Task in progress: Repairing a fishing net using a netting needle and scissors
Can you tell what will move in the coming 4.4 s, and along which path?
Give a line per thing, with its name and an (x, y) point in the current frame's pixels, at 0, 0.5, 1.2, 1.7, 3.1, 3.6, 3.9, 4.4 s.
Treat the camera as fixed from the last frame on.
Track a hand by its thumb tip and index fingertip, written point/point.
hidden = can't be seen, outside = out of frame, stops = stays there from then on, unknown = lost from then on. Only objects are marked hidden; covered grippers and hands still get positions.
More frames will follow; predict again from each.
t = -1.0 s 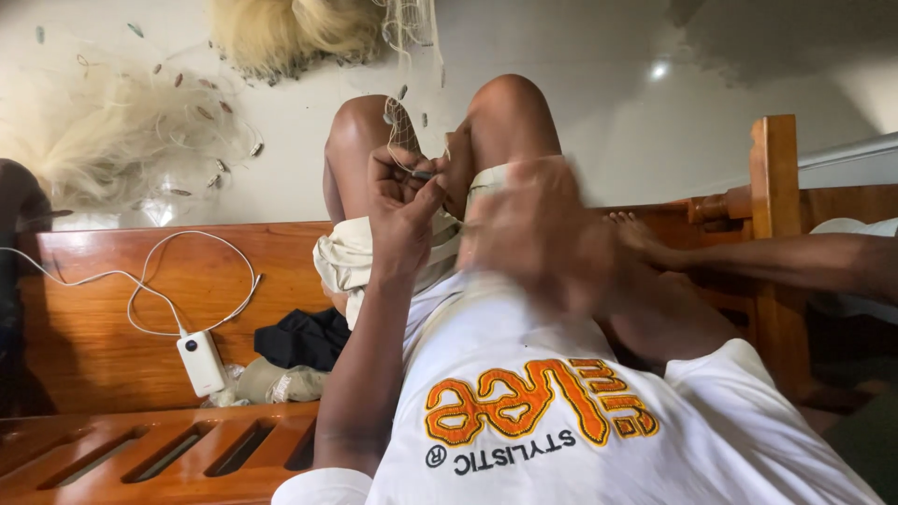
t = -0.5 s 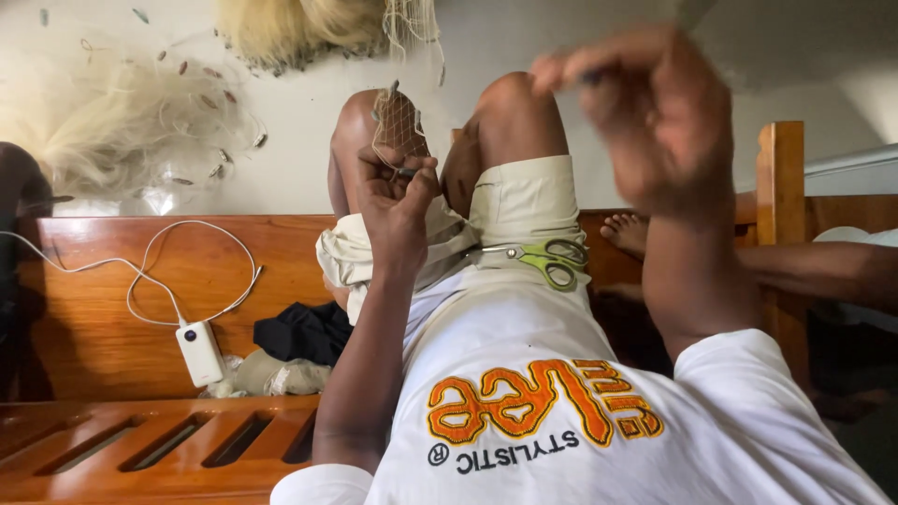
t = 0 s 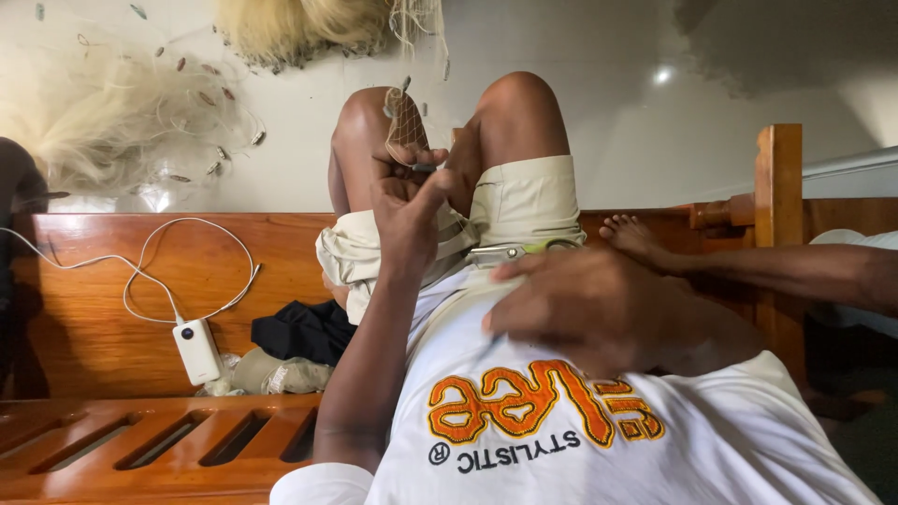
blue netting needle: (495, 338) (458, 146) (433, 170) (508, 274) (520, 244) (531, 218) (484, 264) (445, 168)
fishing net section with sinkers: (404, 123) (405, 125) (407, 127) (413, 128) (414, 143) (417, 143) (414, 138) (400, 123)
left hand: (449, 177)/(408, 161) (451, 200)/(408, 177) (430, 188)/(408, 174) (444, 183)/(421, 176) (442, 198)/(416, 197) (448, 201)/(421, 200) (453, 202)/(418, 198) (390, 162)/(390, 176)
right hand: (522, 358)/(495, 332) (488, 144)/(468, 135) (471, 150)/(437, 156) (502, 277)/(491, 275) (498, 257)/(470, 223) (489, 220)/(467, 210) (462, 275)/(440, 250) (458, 164)/(450, 157)

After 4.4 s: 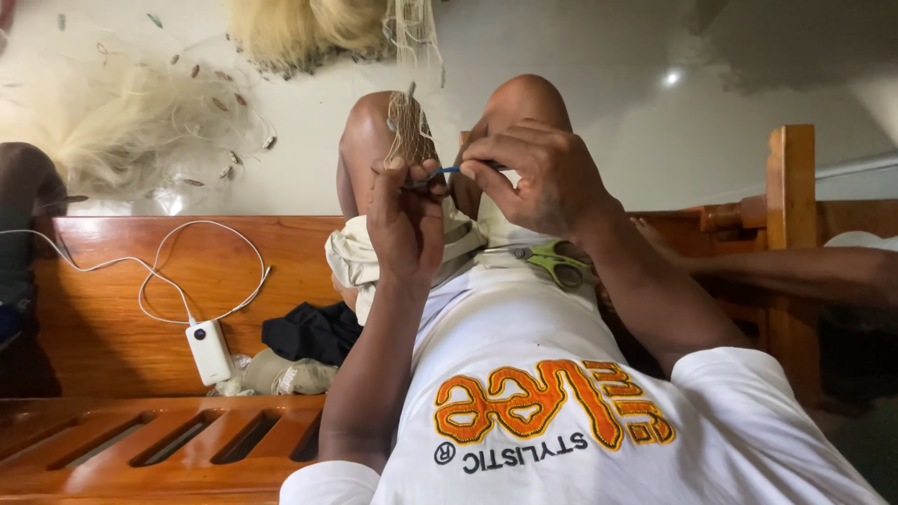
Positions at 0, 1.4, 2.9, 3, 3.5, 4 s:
blue netting needle: (453, 170) (526, 54) (500, 183) (497, 170) (490, 181) (479, 168)
fishing net section with sinkers: (408, 126) (411, 122) (420, 125) (420, 125) (419, 126) (431, 119)
left hand: (398, 164)/(398, 178) (414, 160)/(414, 175) (422, 158)/(436, 158) (426, 161)/(434, 160) (429, 167)/(437, 166) (438, 156)/(450, 157)
right hand: (466, 165)/(458, 159) (563, 34)/(555, 25) (518, 189)/(485, 159) (516, 177)/(489, 145) (493, 182)/(479, 169) (498, 173)/(488, 166)

